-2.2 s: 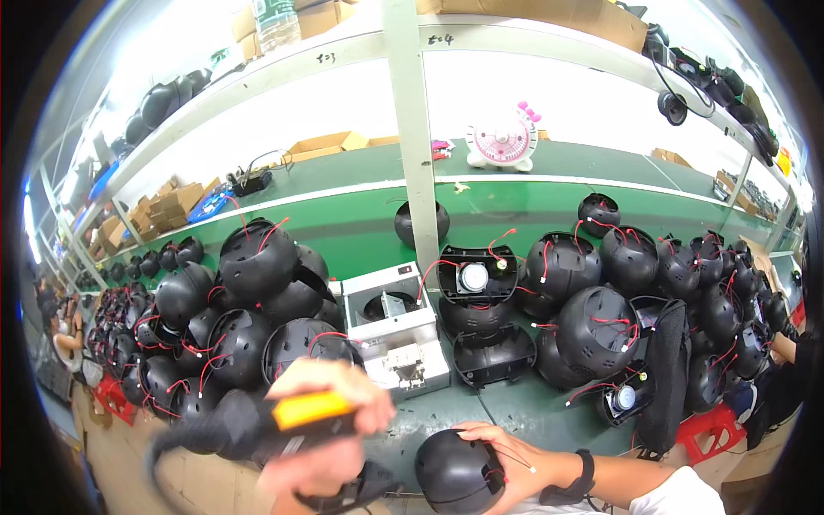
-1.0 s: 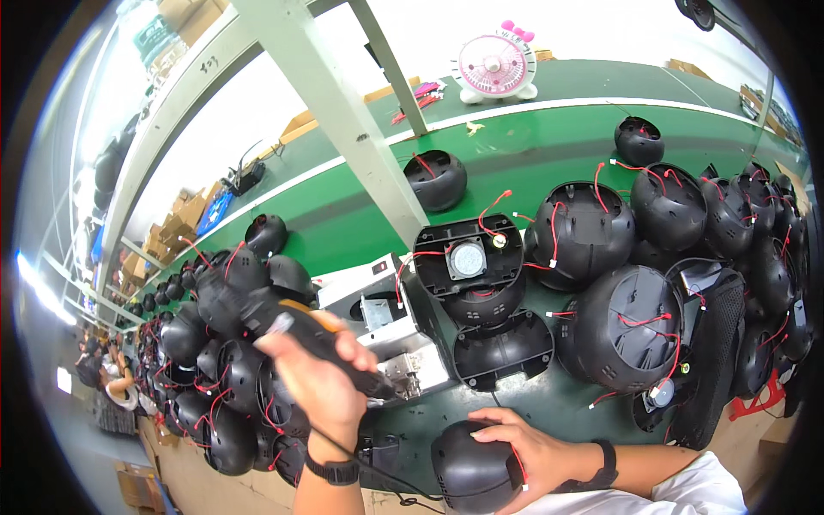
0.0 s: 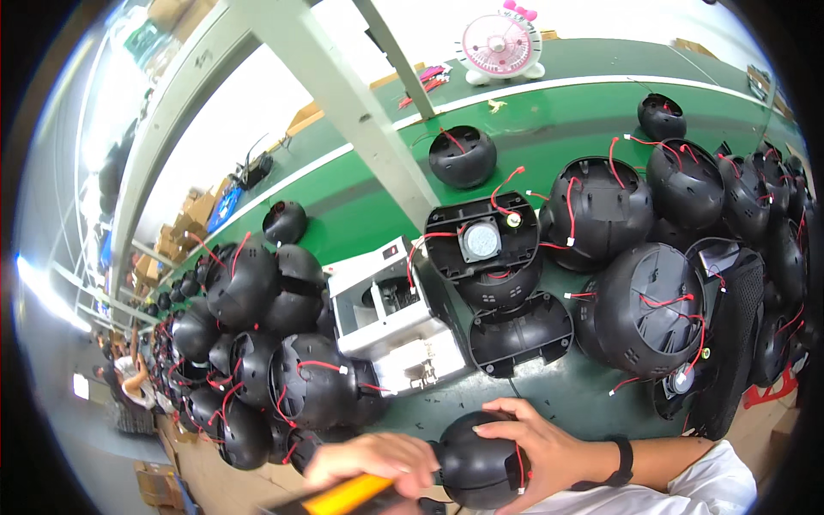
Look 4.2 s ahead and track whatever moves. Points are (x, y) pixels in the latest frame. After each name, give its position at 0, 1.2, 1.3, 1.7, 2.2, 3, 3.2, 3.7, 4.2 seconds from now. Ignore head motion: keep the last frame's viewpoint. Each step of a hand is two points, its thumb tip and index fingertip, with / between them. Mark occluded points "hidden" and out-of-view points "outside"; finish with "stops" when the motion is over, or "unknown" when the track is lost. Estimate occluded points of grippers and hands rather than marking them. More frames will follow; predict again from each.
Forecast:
black and yellow electric screwdriver: (354, 497) (285, 403) (284, 387) (334, 360) (353, 356) (305, 350) (313, 372) (298, 510) (341, 496)
left hand: outside/(391, 463) (223, 454)/(300, 368) (225, 444)/(297, 358) (271, 371)/(356, 336) (319, 370)/(396, 331) (254, 384)/(337, 330) (249, 390)/(339, 341) outside/(351, 495) outside/(389, 481)
right hand: outside/(482, 432) outside/(480, 412) outside/(478, 417) (500, 512)/(487, 409) (515, 513)/(500, 402) outside/(483, 425) outside/(481, 422) outside/(477, 415) outside/(476, 414)

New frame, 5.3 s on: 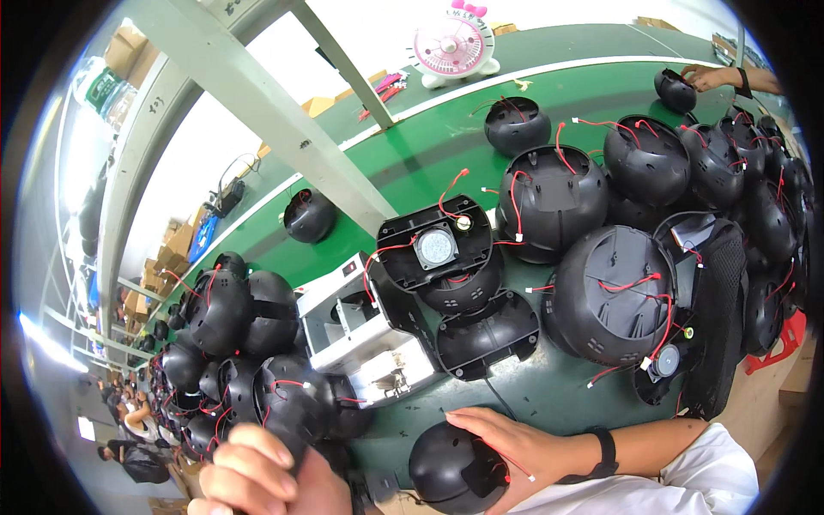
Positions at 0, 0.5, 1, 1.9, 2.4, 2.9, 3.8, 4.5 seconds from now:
black and yellow electric screwdriver: (277, 463) (260, 389) (285, 397) (270, 419) (280, 396) (275, 400) (243, 445) (282, 388)
left hand: outside/(217, 506) (210, 437)/(279, 354) (239, 445)/(300, 363) (215, 454)/(275, 388) (236, 441)/(301, 367) (224, 443)/(285, 369) (174, 480)/(229, 409) (228, 428)/(291, 357)

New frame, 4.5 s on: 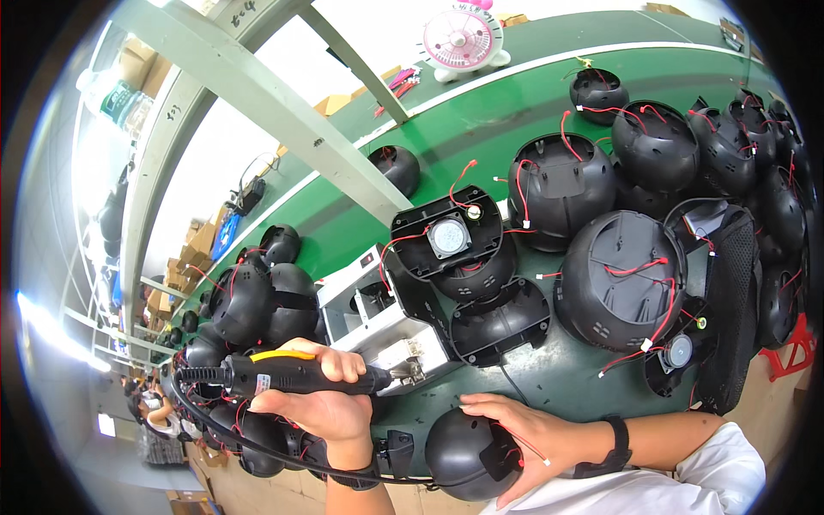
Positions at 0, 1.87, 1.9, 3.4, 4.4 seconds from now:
black and yellow electric screwdriver: (296, 375) (310, 317) (306, 320) (270, 406) hidden
left hand: (243, 412)/(306, 345) (252, 309)/(330, 297) (249, 315)/(326, 300) (185, 410)/(274, 364) outside/(396, 497)
right hand: (500, 505)/(467, 409) (505, 503)/(467, 412) (505, 503)/(467, 413) (500, 503)/(460, 409) (480, 504)/(456, 406)

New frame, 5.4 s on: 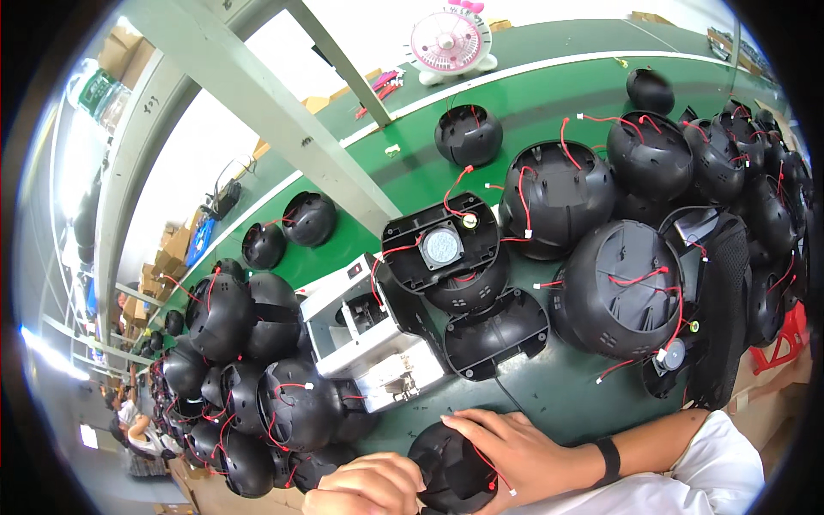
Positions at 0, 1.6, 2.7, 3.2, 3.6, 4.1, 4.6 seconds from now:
black and yellow electric screwdriver: hidden (241, 403) (308, 420) (314, 420) (318, 420) outside (307, 363)
round black plastic shell with red wires: (453, 467) (472, 465) (442, 464) (446, 459) (449, 454) (457, 468) (466, 462)
left hand: outside (173, 425)/(240, 373) (246, 415)/(335, 409) (336, 398)/(369, 404) (316, 405)/(338, 401) outside (233, 369)/(316, 342)
right hand: (481, 513)/(453, 420) (495, 511)/(450, 426) (463, 510)/(435, 420) (461, 512)/(439, 411) (461, 500)/(434, 410) (481, 512)/(438, 433) (483, 513)/(443, 450)

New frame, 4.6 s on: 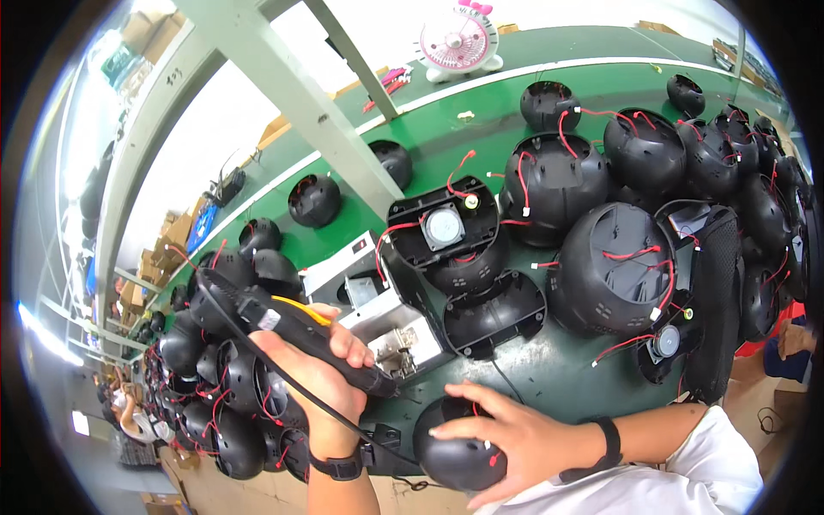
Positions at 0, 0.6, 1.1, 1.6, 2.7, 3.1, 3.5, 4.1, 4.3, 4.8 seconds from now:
black and yellow electric screwdriver: (306, 335) (283, 379) (288, 382) (293, 385) hidden hidden hidden hidden hidden hidden
round black plastic shell with red wires: (461, 444) (474, 428) (470, 431) (469, 429) hidden (663, 65) (652, 96) (659, 89) stops
round black plastic shell with red wires: (550, 107) (550, 107) (550, 107) (550, 107) (550, 107) (550, 107) (550, 107) (601, 98) (602, 95) (576, 44)
round black plastic shell with red wires: (389, 165) (389, 165) (389, 165) (389, 165) (389, 165) (389, 165) (389, 165) (456, 156) (461, 153) (481, 65)
left hand: (233, 337)/(317, 315) (207, 373)/(287, 355) unknown
right hand: (477, 499)/(438, 429) (483, 487)/(453, 410) (483, 488)/(453, 411) (481, 485)/(454, 404) (721, 316)/(636, 118) (646, 111)/(634, 68) (635, 118)/(633, 93) (602, 126)/(585, 80) (606, 120)/(589, 78) (583, 67)/(560, 19)

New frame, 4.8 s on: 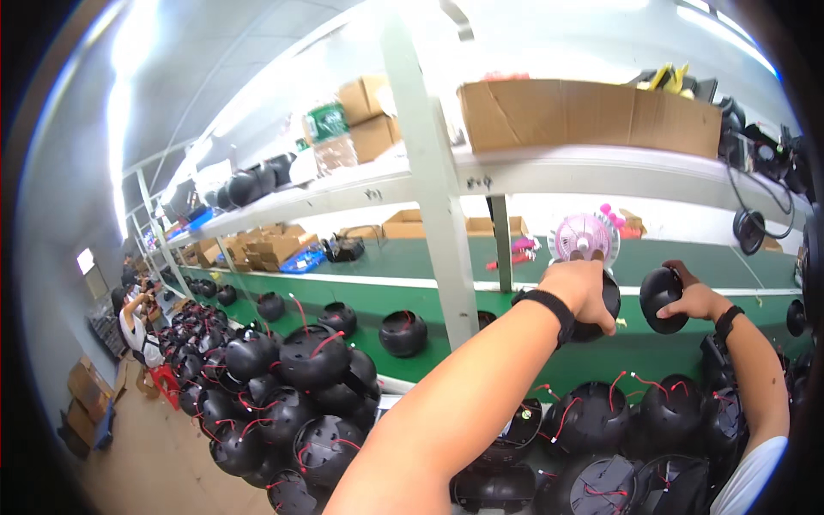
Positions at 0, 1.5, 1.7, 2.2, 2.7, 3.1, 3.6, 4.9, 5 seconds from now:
round black plastic shell with red wires: (664, 300) outside outside (410, 507) (408, 514) outside outside hidden hidden
round black plastic shell with red wires: (587, 304) (163, 353) (176, 350) (200, 354) (204, 353) (185, 359) (185, 359) hidden hidden
round black plastic shell with red wires: (484, 322) (484, 322) (484, 322) (484, 322) (484, 322) (484, 322) (484, 322) (554, 340) (547, 342)
left hand: (605, 334)/(588, 260) (168, 360)/(140, 322) (184, 352)/(159, 323) (208, 342)/(189, 333) (188, 330)/(191, 342) (184, 401)/(199, 363) outside/(303, 490) (304, 439)/(268, 383) (288, 430)/(253, 381)
right hand: (663, 318)/(666, 263) outside outside outside/(410, 492) outside/(401, 499) outside/(365, 492) outside/(385, 473) (564, 370)/(546, 321) (558, 365)/(537, 318)

